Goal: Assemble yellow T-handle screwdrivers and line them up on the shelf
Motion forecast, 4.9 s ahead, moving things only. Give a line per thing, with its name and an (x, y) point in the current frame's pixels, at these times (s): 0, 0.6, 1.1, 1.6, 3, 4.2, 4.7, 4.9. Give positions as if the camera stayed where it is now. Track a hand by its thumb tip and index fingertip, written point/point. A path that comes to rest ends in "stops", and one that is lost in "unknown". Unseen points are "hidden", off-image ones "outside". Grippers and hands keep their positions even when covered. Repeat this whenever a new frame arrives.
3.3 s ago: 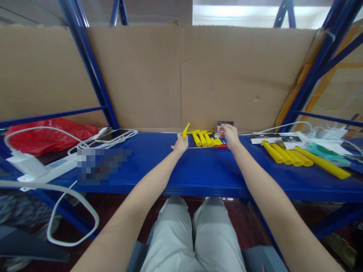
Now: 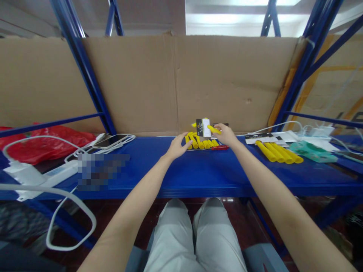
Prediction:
yellow T-handle tool: (212, 129) (200, 139) (196, 141) (193, 142) (166, 141) (172, 151) stops
black and white packaging card: (203, 128) (193, 136) (194, 136) (189, 134) (195, 140) (220, 128) (218, 130) (217, 131)
left hand: (191, 141)/(189, 133) (198, 148)/(195, 136) (194, 139)/(197, 138) (181, 132)/(184, 132) (166, 133)/(164, 133) (175, 138)/(175, 137) (178, 138)/(178, 136) (178, 137)/(178, 136)
right hand: (213, 133)/(212, 128) (202, 142)/(201, 135) (195, 144)/(198, 133) (196, 138)/(197, 140) (203, 131)/(209, 137) (227, 128)/(227, 127) unknown

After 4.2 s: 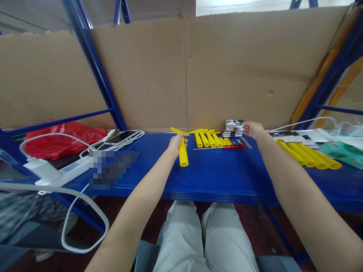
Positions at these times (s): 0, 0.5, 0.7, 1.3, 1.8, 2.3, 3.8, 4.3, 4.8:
black and white packaging card: (235, 125) (231, 127) (230, 128) (231, 125) (227, 130) (231, 128) stops
left hand: (185, 135)/(185, 134) (188, 135)/(189, 133) (188, 134)/(188, 133) (190, 135)/(190, 134) (191, 136)/(191, 135) (191, 136)/(191, 135) (187, 146)/(189, 148) (187, 146)/(189, 148) (187, 141)/(190, 142)

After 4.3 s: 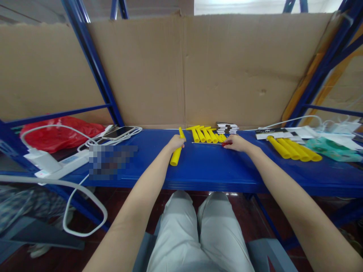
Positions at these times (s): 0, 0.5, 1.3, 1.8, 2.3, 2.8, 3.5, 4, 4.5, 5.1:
red-handled screwdriver: (224, 144) (224, 140) (223, 135) (223, 136) (223, 137) (223, 137) (222, 138) (221, 137) (221, 140) (222, 142)
left hand: (185, 141)/(186, 143) (184, 136)/(187, 137) (186, 135)/(188, 135) (186, 136)/(189, 135) (185, 137)/(188, 138) (187, 138)/(189, 138) (186, 141)/(188, 142) stops
right hand: (224, 145)/(223, 146) (225, 142)/(224, 142) (225, 137)/(222, 136) (224, 138)/(222, 137) (224, 139)/(221, 137) (223, 139)/(221, 138) (222, 138)/(221, 137) (222, 138)/(221, 136) (222, 140)/(223, 136) (222, 143)/(222, 142)

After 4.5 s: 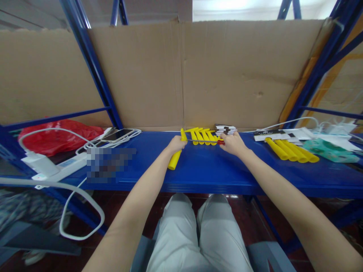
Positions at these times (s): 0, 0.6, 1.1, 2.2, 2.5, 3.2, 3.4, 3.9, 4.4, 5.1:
right hand: (221, 142)/(221, 138) (220, 145)/(221, 144) stops

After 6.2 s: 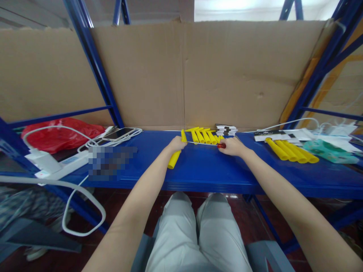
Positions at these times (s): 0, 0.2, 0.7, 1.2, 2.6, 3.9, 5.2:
yellow T-handle tool: (176, 153) (177, 152) (177, 152) (177, 153) (187, 157) (189, 155) (223, 142)
left hand: (185, 145)/(187, 146) (185, 145)/(187, 146) (185, 145)/(187, 146) (186, 143)/(187, 144) (200, 150)/(200, 150) (203, 145)/(204, 145) (230, 134)/(231, 133)
right hand: (220, 147)/(222, 148) (220, 148)/(222, 149) (221, 147)/(223, 148) (212, 152)/(213, 152) (207, 146)/(207, 148) (236, 141)/(234, 143) (234, 142)/(229, 140)

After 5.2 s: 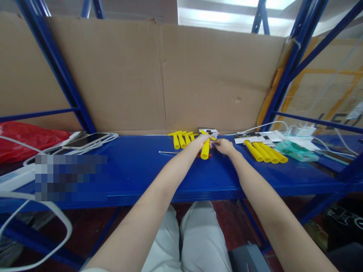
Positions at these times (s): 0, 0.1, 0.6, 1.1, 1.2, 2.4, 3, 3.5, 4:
yellow T-handle tool: (206, 146) (203, 144) (169, 149) (155, 148) (155, 148) (155, 147) (162, 149) stops
red-handled screwdriver: (199, 155) (199, 155) (199, 155) (199, 155) (199, 155) (201, 147) (196, 155) (199, 156) (199, 156)
thin metal blade: hidden hidden (185, 131) hidden hidden hidden hidden (197, 142) (221, 142)
left hand: (211, 138)/(213, 137) (209, 136)/(211, 135) (184, 139)/(185, 140) (163, 147)/(166, 146) (162, 148)/(165, 147) (162, 144)/(161, 140) (183, 147)/(188, 147) stops
right hand: (216, 145)/(212, 144) (217, 146)/(211, 145) (215, 147)/(209, 148) (210, 143)/(204, 145) (205, 144)/(200, 146) (200, 149)/(200, 149) (195, 152)/(195, 155) (198, 142)/(199, 144) (223, 142)/(224, 145)

